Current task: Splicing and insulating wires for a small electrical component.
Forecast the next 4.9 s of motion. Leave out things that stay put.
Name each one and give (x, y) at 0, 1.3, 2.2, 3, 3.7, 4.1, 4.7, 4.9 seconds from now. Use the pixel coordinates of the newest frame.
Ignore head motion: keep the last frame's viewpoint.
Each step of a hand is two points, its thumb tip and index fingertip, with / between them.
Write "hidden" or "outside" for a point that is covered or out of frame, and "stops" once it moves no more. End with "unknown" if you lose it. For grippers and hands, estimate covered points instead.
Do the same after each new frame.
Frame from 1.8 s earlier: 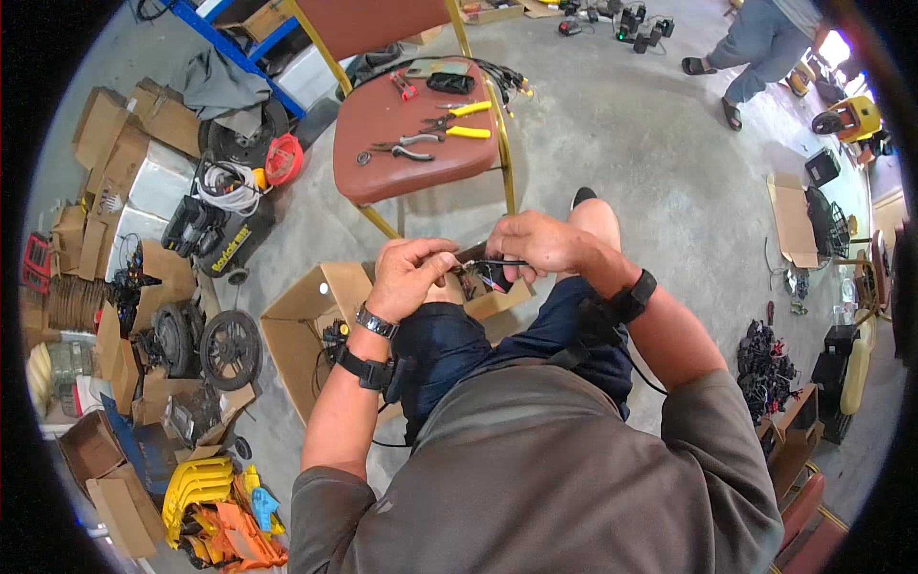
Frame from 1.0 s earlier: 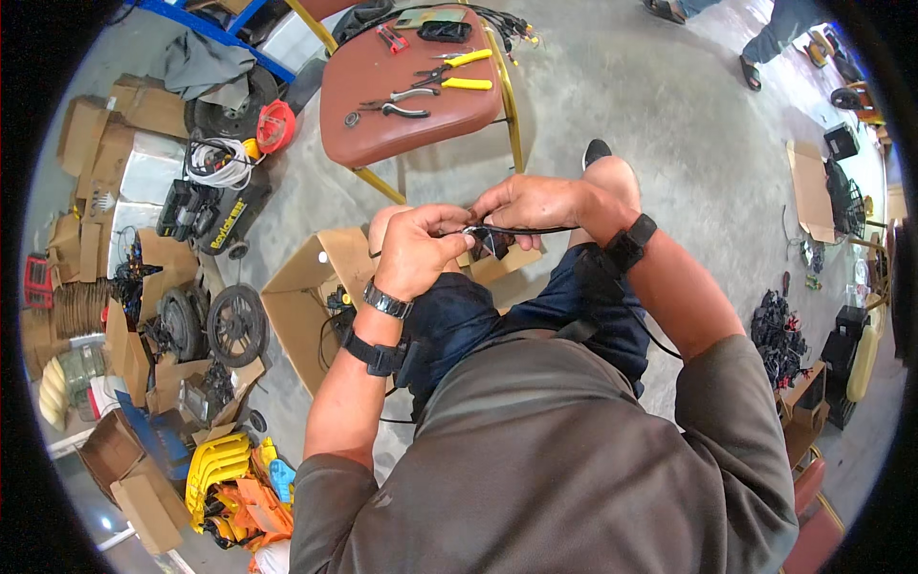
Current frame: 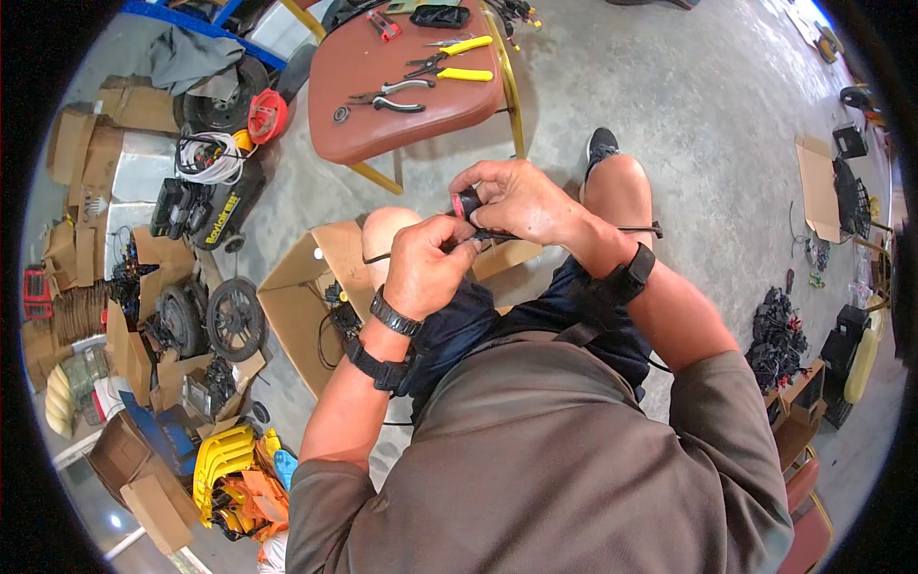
roll of black electrical tape: (466, 204) (469, 193) (493, 242) (492, 261) (493, 275) (493, 263) (488, 275) (489, 271)
left hand: (473, 245)/(468, 239) (474, 230)/(468, 232) (472, 239)/(488, 205) (484, 247)/(492, 223) (490, 258)/(493, 238) (488, 253)/(484, 238) stops
right hand: (477, 220)/(455, 194) (484, 221)/(471, 173) (511, 264)/(491, 213) (527, 283)/(497, 277) (508, 261)/(506, 241) (502, 254)/(500, 236) (499, 258)/(490, 242) (499, 256)/(490, 240)

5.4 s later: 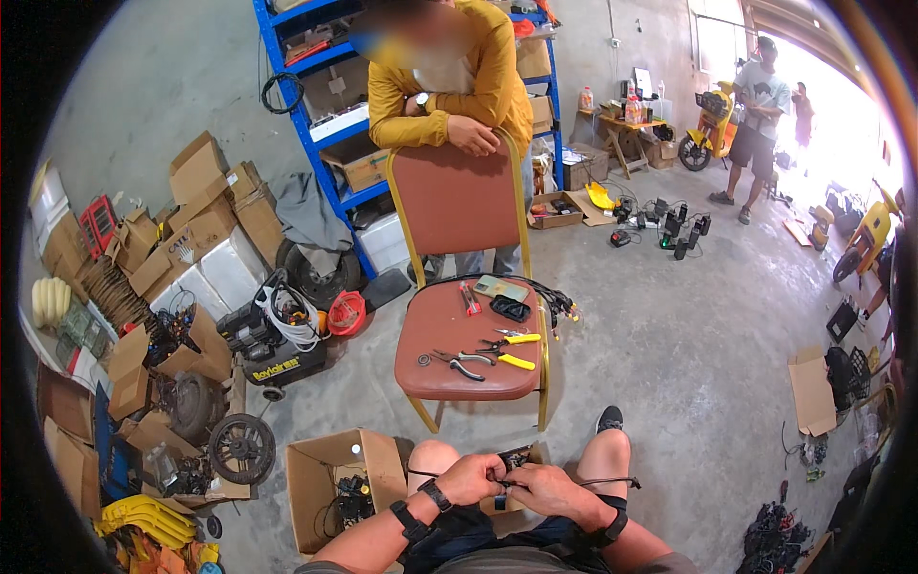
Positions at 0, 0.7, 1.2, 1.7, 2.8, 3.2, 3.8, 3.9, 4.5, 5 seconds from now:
black cable with connectors: (503, 482) (505, 482) (504, 480) (505, 493) (499, 476) (493, 472) (483, 479) (489, 475) (500, 482) (502, 475)
roll of black electrical tape: (499, 501) (501, 501) (501, 498) (503, 507) (503, 481) (492, 456) (482, 459) (487, 457) (503, 491) (503, 482)
left hand: (504, 489)/(502, 481) (505, 490)/(503, 480) (505, 488)/(503, 478) (501, 500)/(500, 489) (494, 483)/(494, 471) (488, 478)/(490, 463) (479, 479)/(476, 478) (481, 480)/(479, 476) (490, 486)/(496, 481) (493, 478)/(498, 473)
right hand: (510, 492)/(506, 479) (511, 493)/(504, 479) (511, 491)/(507, 478) (512, 499)/(510, 487) (497, 464)/(492, 465) (496, 458)/(488, 451) (482, 470)/(478, 450) (484, 468)/(479, 449) (508, 481)/(510, 471) (508, 478)/(510, 472)

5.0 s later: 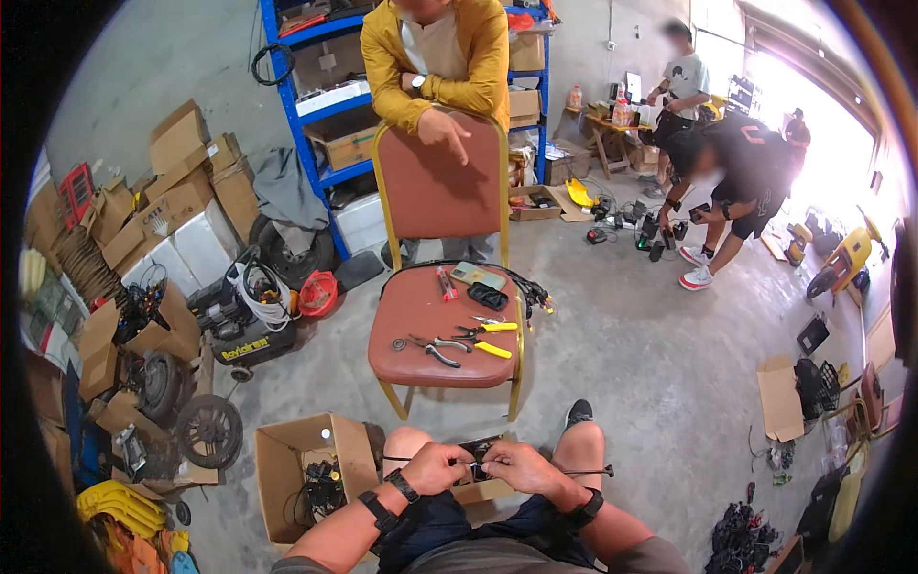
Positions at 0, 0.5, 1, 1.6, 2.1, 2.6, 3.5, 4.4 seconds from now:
roll of black electrical tape: (478, 472) (478, 467) (475, 452) (468, 441) (470, 442) (480, 456) (474, 468) (475, 489)
right hand: (483, 468)/(484, 462) (487, 466)/(489, 466) (483, 449)/(481, 450) (470, 441)/(470, 427) (475, 452)/(476, 429) (485, 474)/(480, 439) (489, 467)/(490, 447) (482, 489)/(480, 475)

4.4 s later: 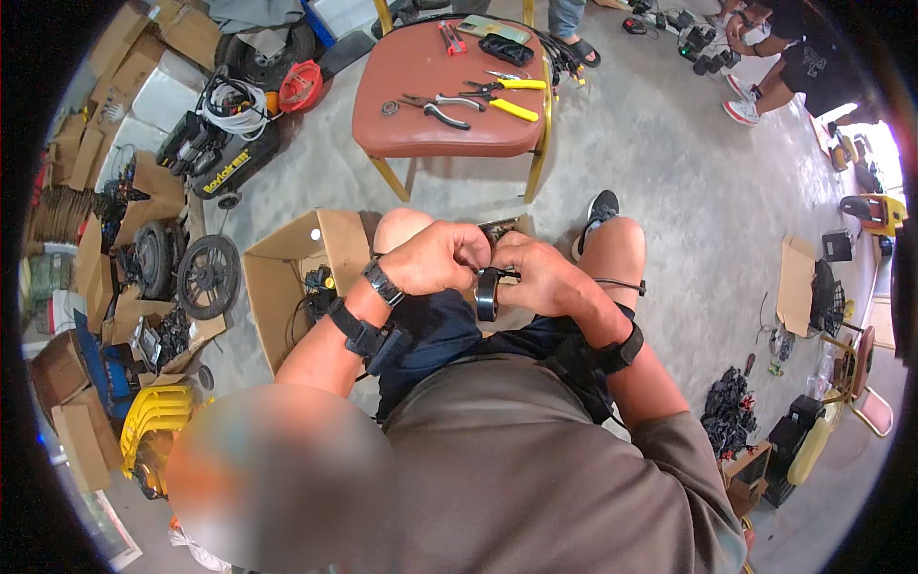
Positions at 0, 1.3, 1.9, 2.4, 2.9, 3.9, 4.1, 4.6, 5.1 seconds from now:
black cable with connectors: (491, 271) (510, 299) (505, 271) (507, 267) (492, 234) (483, 261) (487, 263) (492, 284) (491, 291)
roll of black electrical tape: (488, 294) hidden hidden hidden (492, 252) (474, 278) (480, 278) (484, 290) (490, 269)
left hand: (471, 283)/(485, 266) (505, 300)/(501, 293) (508, 273)/(506, 269) (498, 274)/(498, 265) (468, 246)/(472, 236) (461, 268)/(465, 261) (462, 268)/(466, 258) (469, 286)/(471, 279) (467, 295)/(469, 290)
right hand: (496, 294)/(495, 274) (526, 100)/(532, 70) (494, 38)/(511, 41) (502, 252)/(504, 250) (518, 241)/(511, 236) (514, 262)/(499, 251) (529, 256)/(513, 245) (501, 289)/(478, 281) (506, 272)/(483, 266)

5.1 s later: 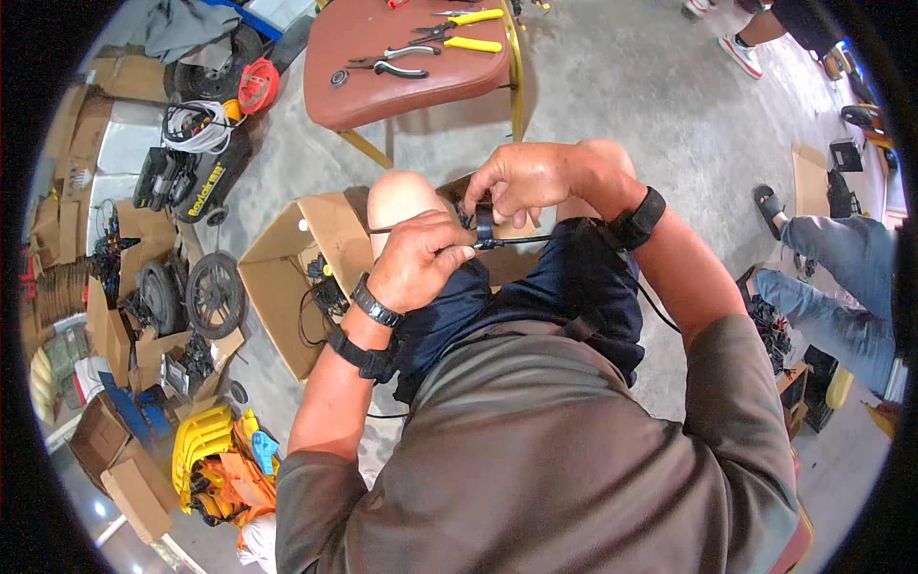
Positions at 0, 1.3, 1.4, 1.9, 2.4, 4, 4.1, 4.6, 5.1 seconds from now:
black cable with connectors: (489, 244) (477, 205) (478, 199) (480, 205) (482, 222) (514, 221) (515, 214) (434, 141) outside
roll of black electrical tape: (483, 220) (471, 201) (473, 206) (476, 224) (481, 236) hidden (500, 231) (411, 158) (277, 37)
left hand: (464, 254)/(464, 248) (457, 209)/(460, 198) (456, 207)/(460, 196) (462, 208)/(472, 200) (491, 261)/(476, 228) (501, 234)/(491, 222) (501, 225)/(490, 219) (394, 160)/(389, 151) (245, 32)/(251, 25)
right hand: (502, 220)/(476, 218) (489, 232)/(464, 172) (499, 229)/(471, 180) (509, 264)/(478, 249) (506, 223)/(501, 208) (545, 233)/(536, 218) (543, 223)/(534, 207) (593, 131)/(593, 128) outside

